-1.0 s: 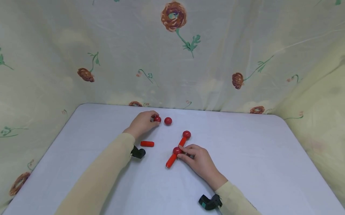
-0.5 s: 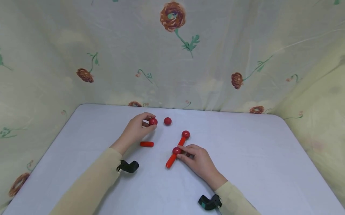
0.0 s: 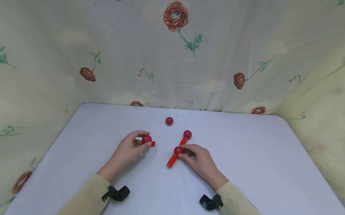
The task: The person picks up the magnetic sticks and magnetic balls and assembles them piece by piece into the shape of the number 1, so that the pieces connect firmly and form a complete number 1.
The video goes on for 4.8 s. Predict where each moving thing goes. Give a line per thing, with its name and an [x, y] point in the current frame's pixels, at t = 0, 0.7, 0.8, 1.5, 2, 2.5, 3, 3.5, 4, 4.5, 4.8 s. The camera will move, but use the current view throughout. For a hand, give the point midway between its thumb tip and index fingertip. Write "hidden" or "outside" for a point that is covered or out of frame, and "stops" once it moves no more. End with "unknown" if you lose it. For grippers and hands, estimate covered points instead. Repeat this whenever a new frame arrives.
red magnetic ball: [147, 139] [153, 154] [154, 156] [155, 161] [158, 165] [161, 168] [164, 170] stops
left hand: [155, 137] [160, 151] [161, 153] [161, 158] [165, 161] [169, 165] [171, 166] stops

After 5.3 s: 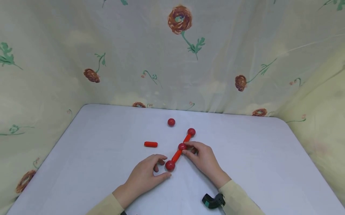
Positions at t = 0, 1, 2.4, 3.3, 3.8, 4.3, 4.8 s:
red magnetic ball-and-stick chain: [182, 147] [183, 139] stops
red magnetic ball: [170, 165] [170, 154] stops
orange-red magnetic stick: [151, 145] [151, 145] [151, 146] [149, 148] [148, 148] [151, 152] [154, 156]
left hand: [173, 162] [169, 158] [155, 144] [155, 146] [154, 146] [157, 150] [161, 153]
right hand: [186, 146] [187, 137] stops

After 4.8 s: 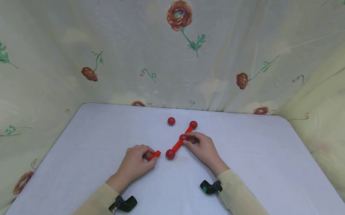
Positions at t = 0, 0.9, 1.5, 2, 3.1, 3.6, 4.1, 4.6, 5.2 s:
orange-red magnetic stick: [154, 156] [162, 161] stops
left hand: [161, 153] [167, 158] [167, 158] [167, 157] [168, 157] [167, 157] [163, 134] [172, 120] [175, 123]
right hand: [188, 137] [188, 137] [188, 137] [190, 135] [174, 150] stops

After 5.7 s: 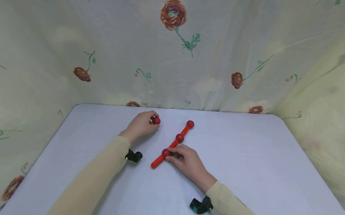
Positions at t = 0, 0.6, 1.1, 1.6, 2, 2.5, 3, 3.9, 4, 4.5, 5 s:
red magnetic ball: [156, 121] [142, 137] [138, 148] [137, 153] [141, 159] [143, 164] [145, 168] [149, 171] stops
left hand: [163, 122] [150, 135] [146, 146] [145, 151] [149, 158] [152, 162] [153, 167] [156, 170] stops

